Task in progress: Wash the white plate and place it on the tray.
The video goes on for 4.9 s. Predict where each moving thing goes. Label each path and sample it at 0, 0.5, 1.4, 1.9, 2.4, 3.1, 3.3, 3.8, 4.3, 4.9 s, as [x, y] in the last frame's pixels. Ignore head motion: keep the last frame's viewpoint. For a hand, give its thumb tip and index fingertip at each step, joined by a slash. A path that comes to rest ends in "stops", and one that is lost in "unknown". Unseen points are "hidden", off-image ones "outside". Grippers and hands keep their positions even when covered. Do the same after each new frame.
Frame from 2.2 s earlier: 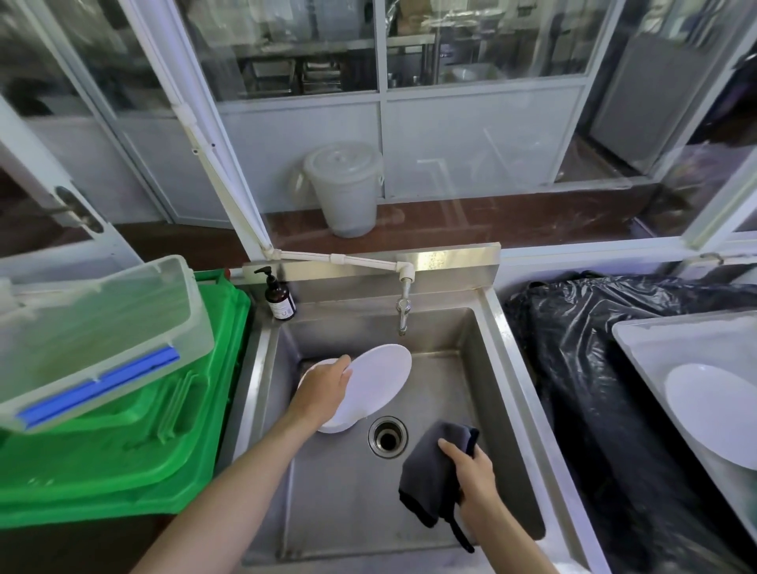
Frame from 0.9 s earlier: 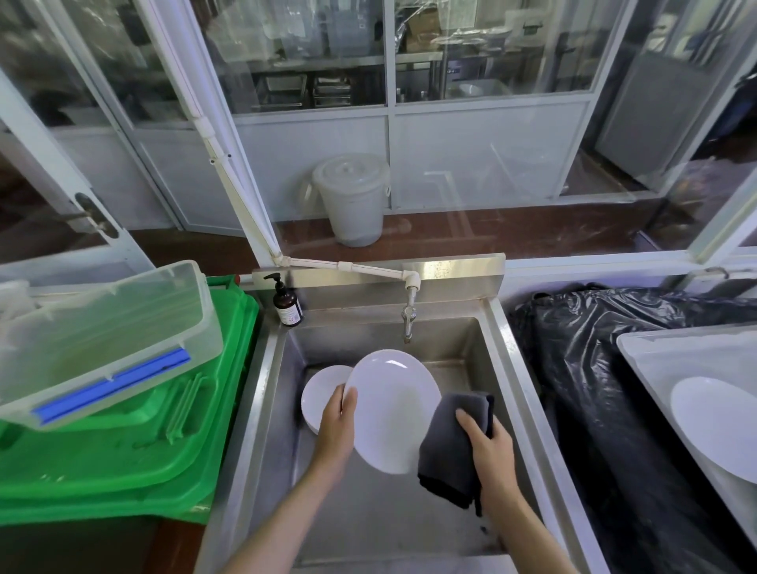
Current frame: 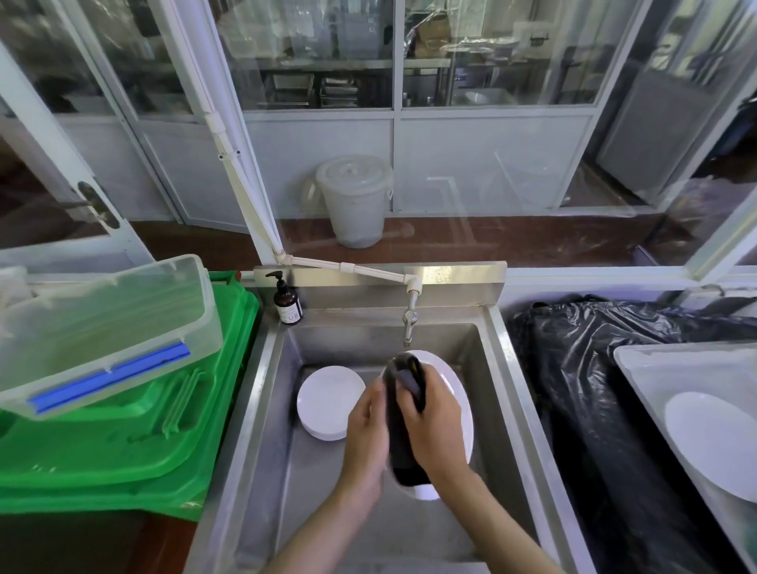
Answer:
white plate: [426, 425] [418, 401] [385, 394] [382, 393] [406, 401] [377, 391] [384, 382] [374, 404] [379, 387] [375, 410]
dark gray cloth: [405, 418] [385, 424] [400, 449] [411, 441] [401, 385] [422, 401] [373, 441] [399, 417] [391, 410] [434, 459]
left hand: [381, 380]/[405, 386] [356, 365]/[392, 377] [324, 355]/[350, 363] [320, 352]/[346, 357] [353, 352]/[377, 370] [321, 340]/[349, 355] [319, 348]/[353, 357] [321, 357]/[353, 375] [368, 376]/[376, 356] [347, 388]/[336, 373]
right hand: [403, 386]/[402, 379] [370, 388]/[373, 375] [384, 430]/[388, 409] [394, 420]/[394, 398] [385, 354]/[390, 337] [408, 364]/[421, 356] [362, 410]/[363, 389] [391, 387]/[398, 369] [394, 343]/[374, 371] [422, 385]/[420, 396]

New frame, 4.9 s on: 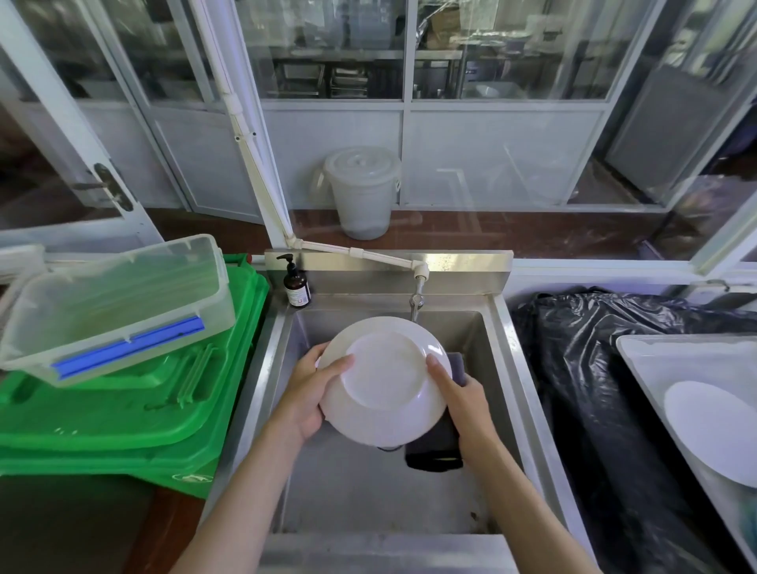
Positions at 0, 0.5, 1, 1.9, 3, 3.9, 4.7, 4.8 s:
white plate: [383, 381] [402, 411] [408, 421] [414, 426] [407, 379] [404, 355] [397, 389] [398, 390]
dark gray cloth: [439, 428] [425, 369] [441, 371] [450, 372] [418, 367] [428, 384] [459, 432] [470, 414]
left hand: [358, 359]/[346, 347] [420, 391]/[412, 363] [430, 403]/[412, 390] [427, 397]/[412, 379] [395, 343]/[410, 350] [422, 363]/[428, 356] [345, 350]/[361, 357] [345, 352]/[359, 357]
right hand: [430, 358]/[427, 370] [404, 339]/[420, 331] [425, 334]/[437, 330] [432, 339]/[437, 333] [412, 326]/[417, 326] [433, 326]/[415, 343] [446, 371]/[446, 378] [458, 369]/[464, 372]

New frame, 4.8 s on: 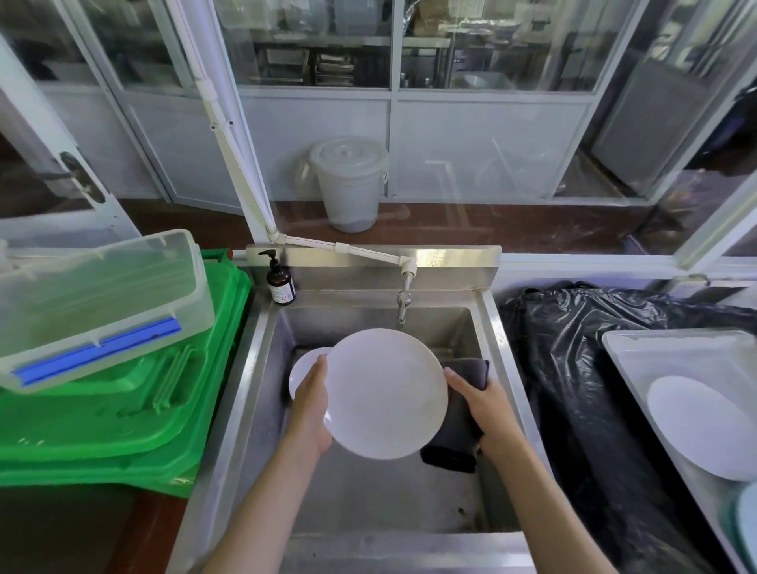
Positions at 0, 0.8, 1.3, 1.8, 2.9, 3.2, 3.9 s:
white plate: [384, 393] [380, 377] [433, 367] [528, 378] [731, 419] [725, 417] [724, 412]
dark gray cloth: [458, 417] [403, 410] [432, 366] [600, 430] outside outside [731, 448]
left hand: [330, 354]/[345, 358] [329, 344]/[345, 353] [380, 331]/[395, 341] [478, 333]/[489, 337] [686, 372]/[691, 380] [689, 383]/[681, 370] [676, 394]/[668, 380]
right hand: [446, 371]/[452, 374] [380, 443]/[370, 398] [404, 387]/[394, 346] [595, 412]/[584, 398] outside outside outside/[746, 426]

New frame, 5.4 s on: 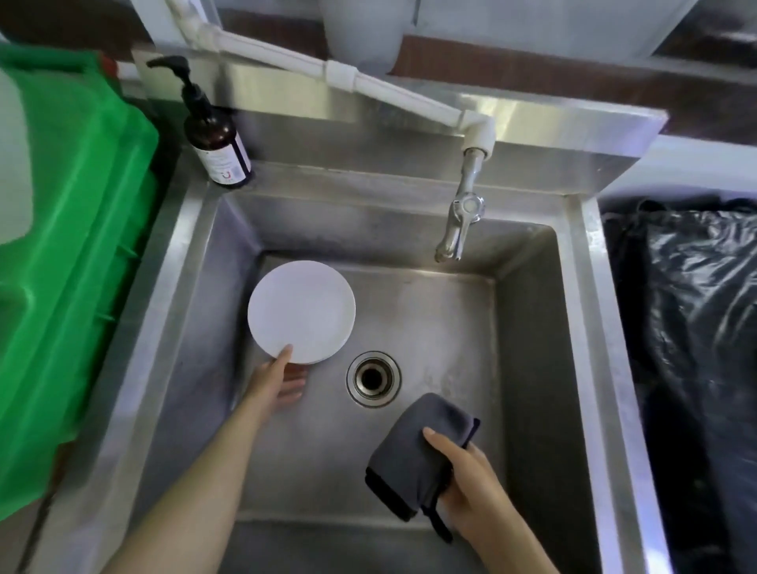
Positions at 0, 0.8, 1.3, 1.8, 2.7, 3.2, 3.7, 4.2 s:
white plate: [302, 311] [297, 333] [310, 334] [357, 347] [390, 391] [490, 496] outside [528, 529]
dark gray cloth: [418, 457] [447, 483] [493, 556] outside [546, 533] [573, 475] [531, 528] outside
left hand: [292, 348]/[298, 364] [284, 372]/[292, 377] [268, 375]/[273, 384] [295, 361]/[272, 405] [347, 394]/[340, 381] [447, 488]/[452, 434] [447, 538]/[485, 521] [458, 470]/[525, 508]
right hand: [422, 435]/[426, 436] [448, 458]/[460, 460] [503, 531]/[508, 517] outside/[520, 556] [569, 486]/[563, 488] [565, 431]/[576, 415] [529, 434]/[559, 466] [548, 512]/[553, 496]

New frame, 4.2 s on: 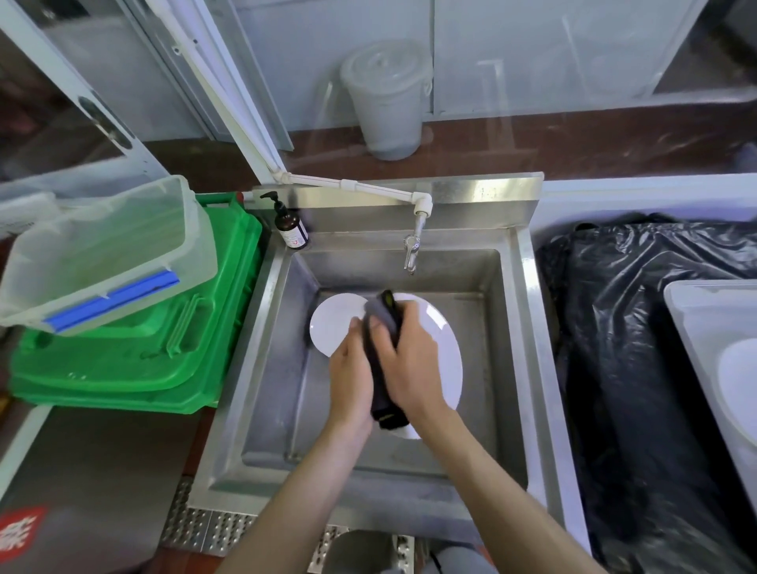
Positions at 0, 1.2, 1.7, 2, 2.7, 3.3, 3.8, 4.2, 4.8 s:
white plate: [412, 366] [405, 362] [423, 364] [421, 377] [424, 379] [398, 379] [372, 357] [388, 325] [413, 361]
dark gray cloth: [383, 360] [454, 367] [446, 351] [419, 347] [402, 351] [412, 359] [409, 391] [428, 393] [469, 350]
left hand: [362, 320]/[386, 333] [357, 313]/[379, 338] [380, 310]/[397, 353] [379, 317]/[396, 350] [360, 322]/[388, 333] [351, 323]/[373, 354] [409, 351]/[392, 313] [361, 315]/[336, 302] [415, 354]/[406, 332]
right hand: [379, 320]/[385, 320] [442, 337]/[457, 343] [440, 315]/[451, 320] [410, 312]/[426, 317] [398, 307]/[407, 314] [409, 327]/[415, 328] [417, 331]/[387, 339] [437, 341]/[425, 339] [463, 317]/[476, 310]

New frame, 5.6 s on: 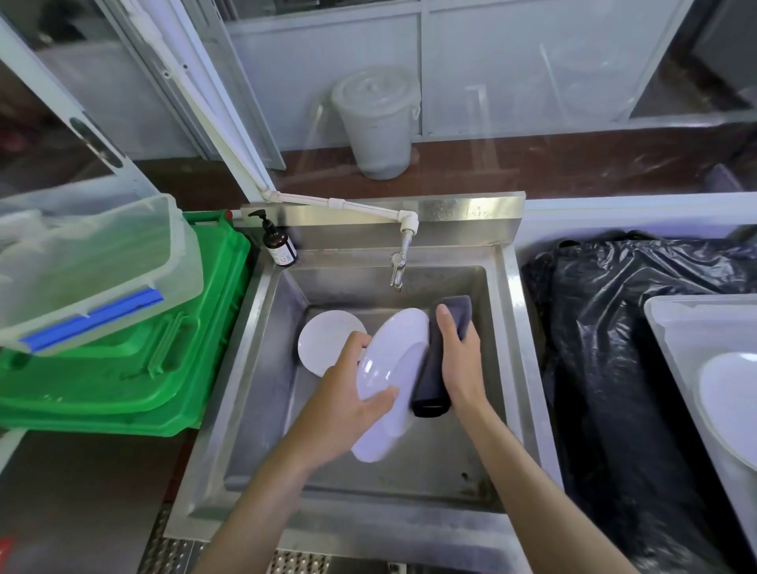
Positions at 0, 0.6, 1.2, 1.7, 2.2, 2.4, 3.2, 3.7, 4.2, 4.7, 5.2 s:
white plate: [390, 385] [388, 388] [384, 405] [350, 346] [363, 358] [348, 348] [363, 362] [387, 349] [369, 381] [348, 361] [345, 366]
dark gray cloth: [439, 356] [439, 350] [417, 352] [415, 373] [390, 354] [382, 373] [397, 418] [415, 423] [450, 335] [378, 381] [363, 332]
left hand: [394, 386]/[377, 361] [394, 378]/[378, 359] [395, 358]/[385, 347] [324, 319]/[324, 318] [344, 327]/[351, 324] [328, 321]/[333, 312] [401, 387]/[415, 350] [339, 317]/[351, 320] [319, 328]/[337, 341] [300, 315]/[316, 324] [300, 319]/[321, 330]
right hand: [441, 309]/[433, 315] [425, 309]/[429, 314] [393, 322]/[400, 322] [407, 345]/[412, 347] [380, 314]/[394, 308] [372, 342]/[382, 328] [411, 341]/[378, 360] [436, 353]/[421, 354] [438, 335]/[451, 318] [390, 405]/[370, 377] [370, 345]/[350, 309]

